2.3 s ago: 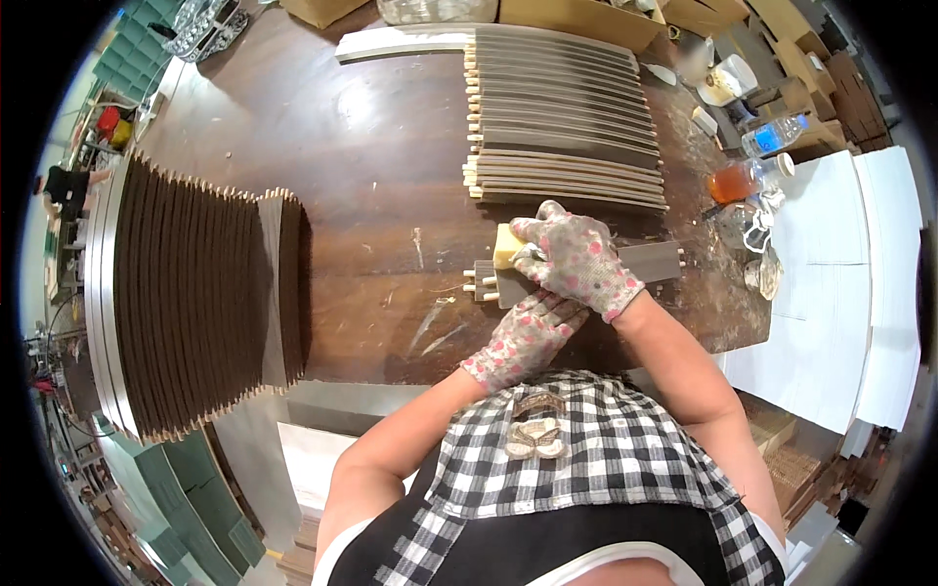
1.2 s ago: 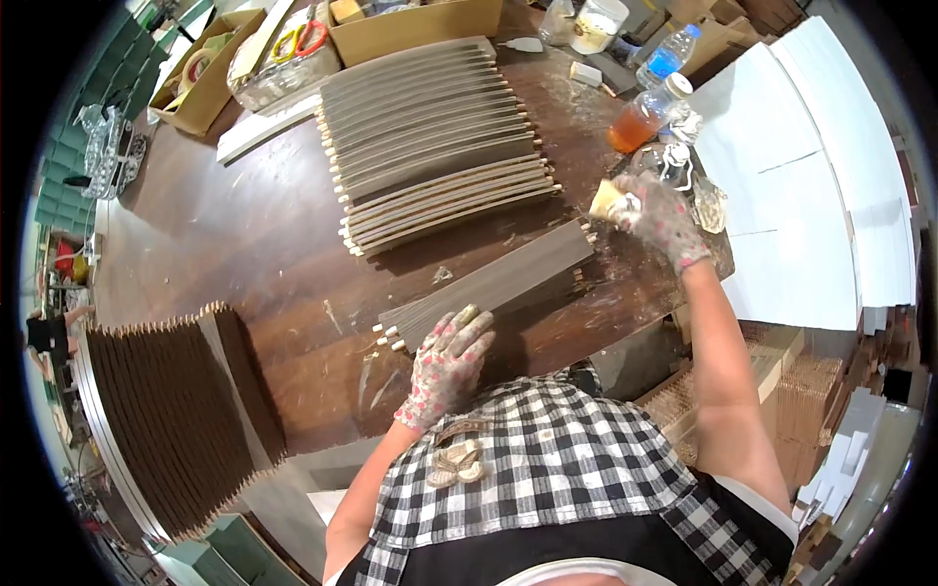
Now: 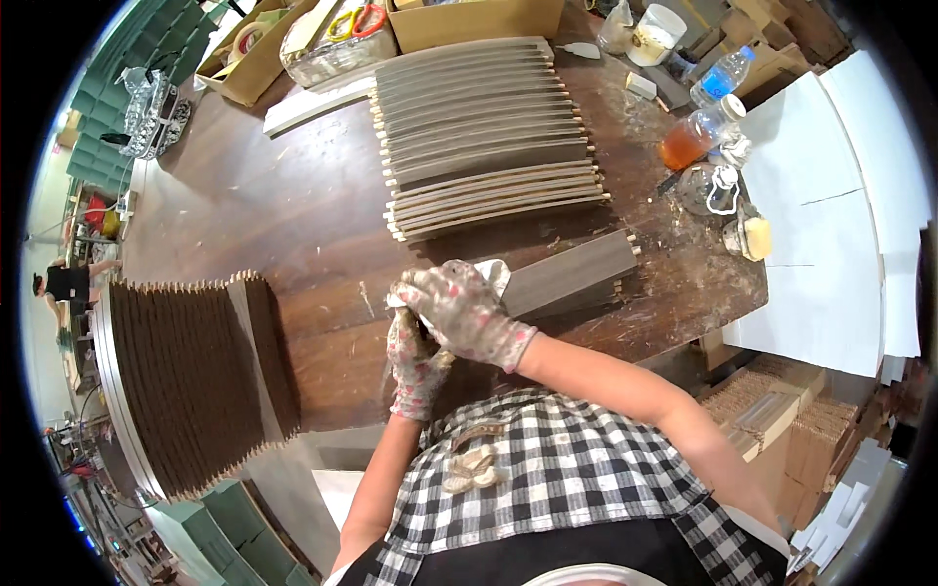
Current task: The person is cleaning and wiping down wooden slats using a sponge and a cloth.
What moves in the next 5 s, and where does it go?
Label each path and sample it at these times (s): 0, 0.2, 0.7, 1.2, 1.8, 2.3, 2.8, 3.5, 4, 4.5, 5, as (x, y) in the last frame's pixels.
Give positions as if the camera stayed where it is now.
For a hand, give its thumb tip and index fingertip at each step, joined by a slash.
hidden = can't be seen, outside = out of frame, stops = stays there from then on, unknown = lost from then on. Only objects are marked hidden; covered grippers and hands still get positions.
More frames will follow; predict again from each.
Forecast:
white wiping cloth: (484, 278) (536, 230) (549, 263) (597, 239) (634, 221) (618, 234) (511, 280) (537, 261) (653, 235) (636, 275) (644, 282)
grey-brown wooden slat: (535, 284) (521, 291) (518, 287) (515, 291) (227, 339) (242, 364) stops
left hand: (457, 337)/(401, 293) (460, 344)/(400, 293) (515, 329)/(493, 267) (506, 327)/(496, 270) (275, 377)/(237, 374) (277, 382)/(242, 374) (472, 340)/(456, 296) (468, 336)/(408, 282) (459, 333)/(412, 279) (446, 331)/(434, 283) (446, 329)/(430, 283)
right hand: (432, 305)/(413, 281) (535, 243)/(527, 215) (543, 269)/(530, 253) (601, 251)/(599, 234) (639, 232)/(636, 200) (625, 235)/(617, 208) (520, 288)/(508, 271) (523, 268)/(514, 236) (653, 235)/(657, 212) (633, 256)/(631, 239) (656, 264)/(653, 248)

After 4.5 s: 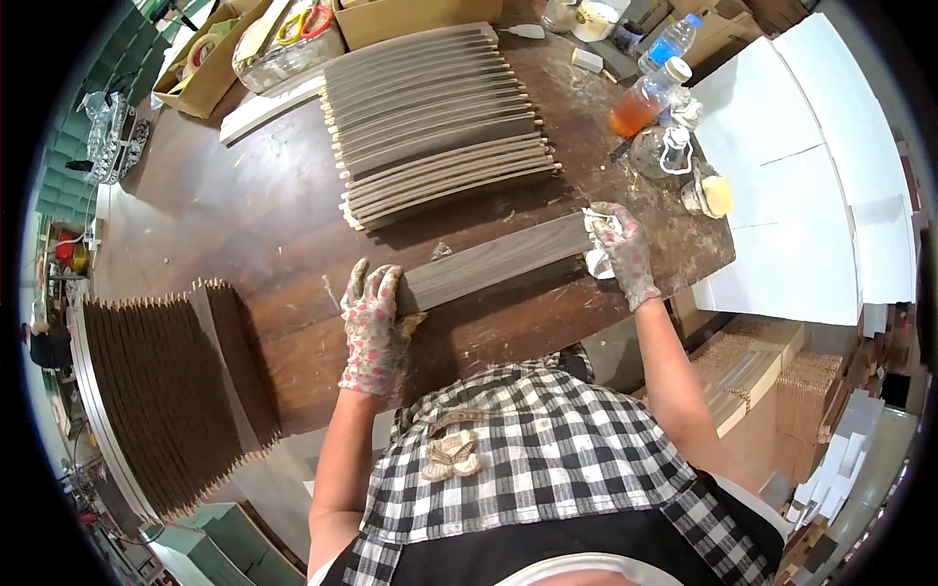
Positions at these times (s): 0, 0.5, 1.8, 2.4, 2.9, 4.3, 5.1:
yellow sponge: (715, 195) (715, 195) (540, 219) (542, 225) (586, 210) (470, 233) (483, 225)
white wiping cloth: (601, 243) (610, 250) (567, 228) (569, 241) (609, 224) (505, 240) (510, 240)
grey-brown wooden slat: (495, 262) (494, 268) (482, 273) stops
left hand: (414, 316)/(398, 269) (415, 314)/(394, 269) (452, 309)/(461, 281) (447, 312)/(461, 283) (449, 312)/(452, 283) (427, 322)/(424, 313) (424, 322)/(420, 314)
right hand: (596, 225)/(593, 208) (620, 230)/(616, 215) (553, 235)/(558, 197) (564, 243)/(568, 205) (588, 229)/(597, 195) (483, 247)/(491, 215) (492, 245)/(507, 215)

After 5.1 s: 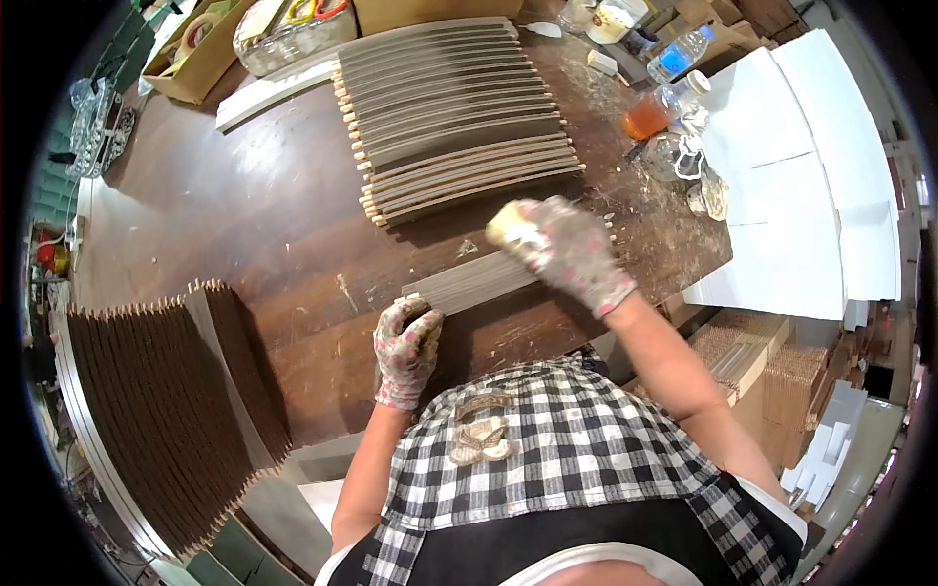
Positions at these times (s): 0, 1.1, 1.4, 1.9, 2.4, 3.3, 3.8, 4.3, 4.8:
yellow sponge: (507, 226) (401, 258) (528, 199) (596, 183) (646, 211) (607, 245) (454, 333) (515, 304) (604, 260)
white wiping cloth: (529, 239) (421, 277) (546, 230) (587, 210) (615, 245) (603, 285) (486, 342) (537, 311) (602, 294)
left hand: (440, 321)/(437, 314) (427, 324)/(428, 314) (425, 323)/(425, 320) (423, 312)/(420, 307) (427, 299)/(436, 244) (448, 317)/(410, 270) (423, 300)/(428, 280) (414, 298)/(418, 280) (395, 298)/(401, 281)
right hand: (511, 244)/(526, 214) (430, 257)/(404, 230) (537, 223)/(543, 180) (592, 206)/(617, 177) (638, 238)/(660, 214) (608, 269)/(622, 245) (483, 346)/(462, 322) (527, 324)/(525, 286) (605, 279)/(622, 255)

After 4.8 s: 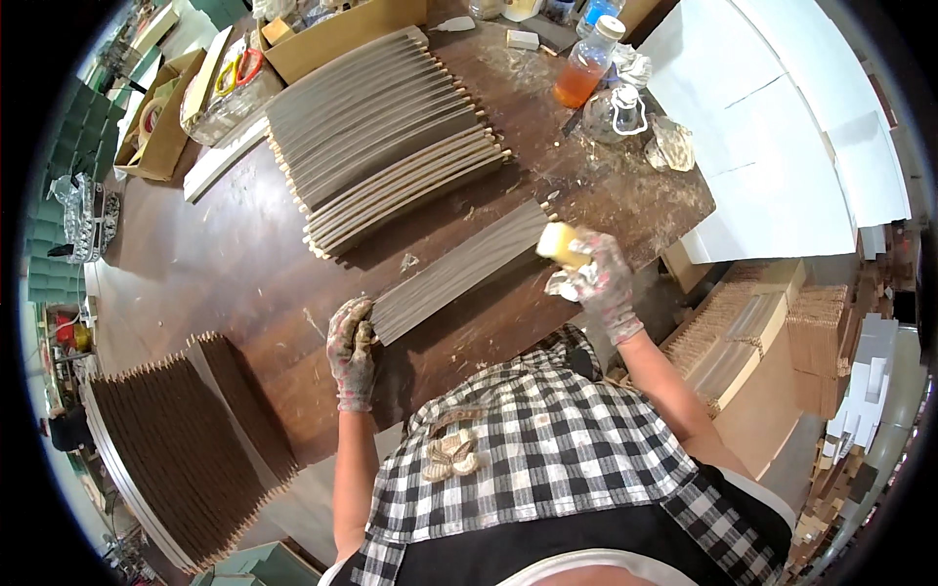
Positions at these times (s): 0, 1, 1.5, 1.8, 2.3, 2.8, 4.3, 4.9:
yellow sponge: (560, 245) (365, 300) (628, 157) (709, 162) (686, 155) stops
white wiping cloth: (569, 280) (391, 307) (642, 204) (688, 200) (648, 177) (464, 236) (472, 213) (533, 186)
grey-brown wooden slat: (463, 271) (455, 282) (461, 280) (452, 280) (456, 274) (450, 283) (443, 278) (455, 270)
left hand: (363, 323)/(366, 307) (373, 332)/(365, 326) (362, 335)/(360, 327) (351, 334)/(350, 328) (360, 326)/(358, 320) (366, 333)/(364, 329) (374, 323)/(371, 319) (448, 297)/(447, 243)
right hand: (571, 263)/(580, 234) (388, 314)/(373, 279) (639, 175)/(647, 145) (707, 174)/(727, 166) (663, 165)/(667, 143) (478, 238)/(471, 236) (465, 270)/(459, 223) (545, 195)/(537, 168)

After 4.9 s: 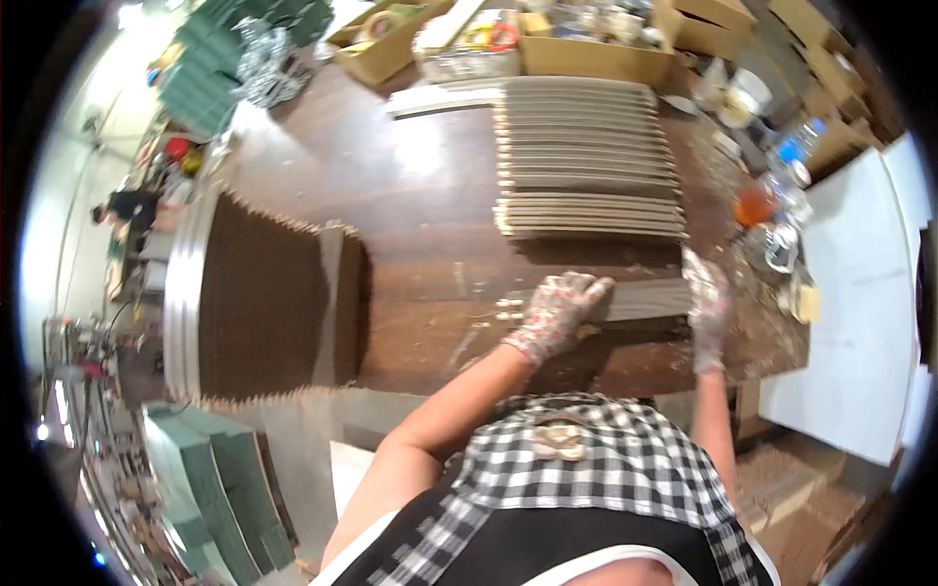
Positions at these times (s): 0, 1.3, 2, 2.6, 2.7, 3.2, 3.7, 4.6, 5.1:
white wiping cloth: (692, 270) (558, 273) (570, 277) (701, 306) (693, 308) (699, 320) (715, 312) (635, 283) (559, 274)
grey-brown wooden slat: (613, 302) (322, 308) stops
small bunch of wooden slats: hidden (598, 305) (601, 307) (604, 305) (602, 307) (610, 303) (614, 324) (604, 311) (615, 305)
left hand: (585, 322)/(610, 278) (536, 338)/(523, 287) (535, 329)/(511, 270) (530, 330)/(523, 282) (526, 331)/(525, 288) (529, 317)/(536, 297) (557, 354)/(563, 315) (534, 337)/(520, 281) (543, 334)/(528, 272)
right hand: (697, 281)/(700, 256) (565, 303)/(561, 279) (564, 315)/(561, 284) (710, 300)/(712, 288) (694, 302)/(698, 286) (708, 315)/(707, 297) (730, 302)/(730, 293) (619, 305)/(633, 274) (553, 319)/(553, 294)

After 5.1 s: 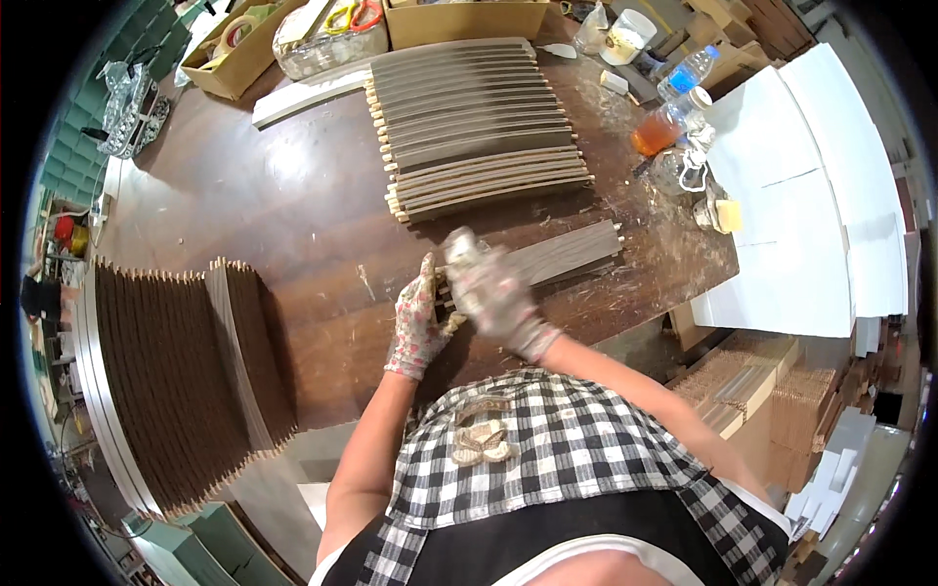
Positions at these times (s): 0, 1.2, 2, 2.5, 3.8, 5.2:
yellow sponge: (727, 215) (669, 220) (460, 260) (521, 244) (644, 218) (634, 215)
white wiping cloth: (463, 249) (667, 247) (489, 271) (547, 259) (655, 234) (634, 245)
left hand: (463, 314)/(431, 255) (443, 306)/(433, 286) (464, 312)/(461, 300) (460, 312)/(456, 300) (454, 312)/(454, 299) (499, 289)/(496, 235)
right hand: (469, 296)/(463, 271) (679, 235)/(685, 213) (477, 278)/(477, 248) (537, 259)/(539, 232) (648, 234)/(653, 211) (636, 237)/(648, 214)

